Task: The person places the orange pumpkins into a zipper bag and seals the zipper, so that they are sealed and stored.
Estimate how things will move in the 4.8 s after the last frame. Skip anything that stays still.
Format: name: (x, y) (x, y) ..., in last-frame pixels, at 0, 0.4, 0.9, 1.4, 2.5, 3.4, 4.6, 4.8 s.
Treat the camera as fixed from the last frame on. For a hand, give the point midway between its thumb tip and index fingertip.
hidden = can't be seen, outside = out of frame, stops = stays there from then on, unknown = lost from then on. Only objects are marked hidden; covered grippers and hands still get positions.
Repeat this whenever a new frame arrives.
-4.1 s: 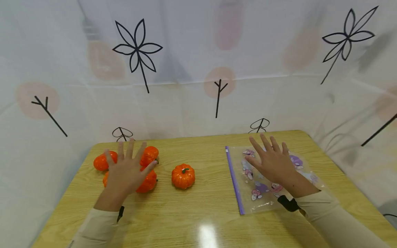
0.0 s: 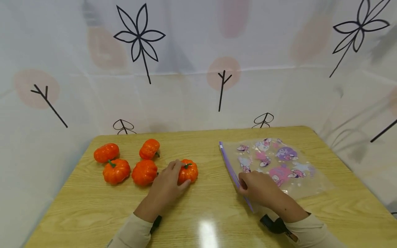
small orange pumpkin: (188, 172) (188, 171) (188, 171) (188, 171) (212, 166) (217, 172) stops
clear cartoon-print bag with purple zipper: (273, 169) (266, 164) (261, 159) (259, 157) (257, 158) (252, 156) (250, 161) (250, 161)
left hand: (193, 174) (194, 174) (194, 173) (194, 171) (219, 164) (225, 171) stops
right hand: (249, 190) (250, 186) (249, 177) (246, 175) (243, 177) (241, 174) (236, 177) (237, 175)

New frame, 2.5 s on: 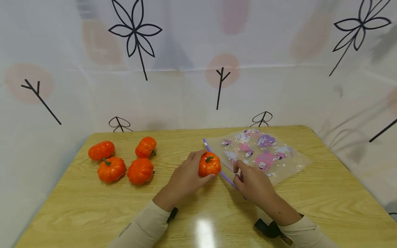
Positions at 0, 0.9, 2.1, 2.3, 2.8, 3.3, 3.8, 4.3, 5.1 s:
small orange pumpkin: (210, 165) (214, 172) (213, 173) (213, 173) (212, 172) (210, 170) stops
clear cartoon-print bag with purple zipper: (256, 157) (250, 155) (248, 161) (248, 161) (246, 161) stops
left hand: (216, 164) (222, 170) (220, 171) (220, 172) (219, 170) (217, 168) (216, 168) stops
right hand: (241, 177) (238, 174) (233, 177) (235, 175) (232, 178) (225, 184) (224, 193) (228, 191) (228, 188)

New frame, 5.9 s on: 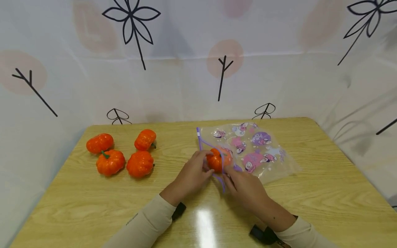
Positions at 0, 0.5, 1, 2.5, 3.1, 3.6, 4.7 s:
left hand: (219, 163) (220, 162) (219, 159) (168, 131) (158, 133) (157, 135) (157, 138)

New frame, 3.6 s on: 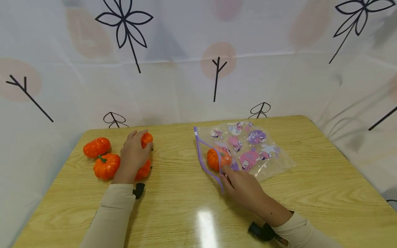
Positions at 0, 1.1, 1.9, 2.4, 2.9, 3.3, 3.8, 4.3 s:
small orange pumpkin: (146, 141) (146, 141) (151, 134) (160, 135) (169, 139) (178, 146) (185, 150) (193, 155)
left hand: (153, 137) (154, 140) (157, 129) (164, 128) (172, 130) (181, 135) (188, 140) (196, 145)

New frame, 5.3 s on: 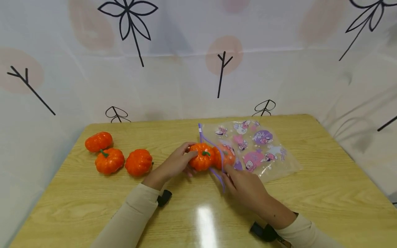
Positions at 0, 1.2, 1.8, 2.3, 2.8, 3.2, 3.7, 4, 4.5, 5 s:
small orange pumpkin: (202, 157) (207, 157) (211, 156) (216, 157) (220, 158) stops
left hand: (204, 147) (210, 148) (211, 154) (215, 157) (216, 159) (218, 162) (219, 164) (218, 163) (217, 163) (213, 161)

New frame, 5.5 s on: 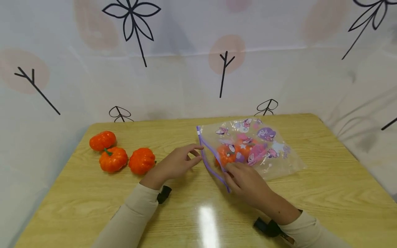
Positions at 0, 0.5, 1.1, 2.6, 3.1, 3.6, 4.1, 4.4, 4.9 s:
small orange pumpkin: (142, 161) (142, 161) (142, 161) (145, 162) (147, 161) (151, 159) (158, 154) (162, 154) (167, 154)
left hand: (209, 154) (197, 146) (186, 142) (160, 150) (159, 155) (161, 154) (168, 149) (172, 149) (177, 148)

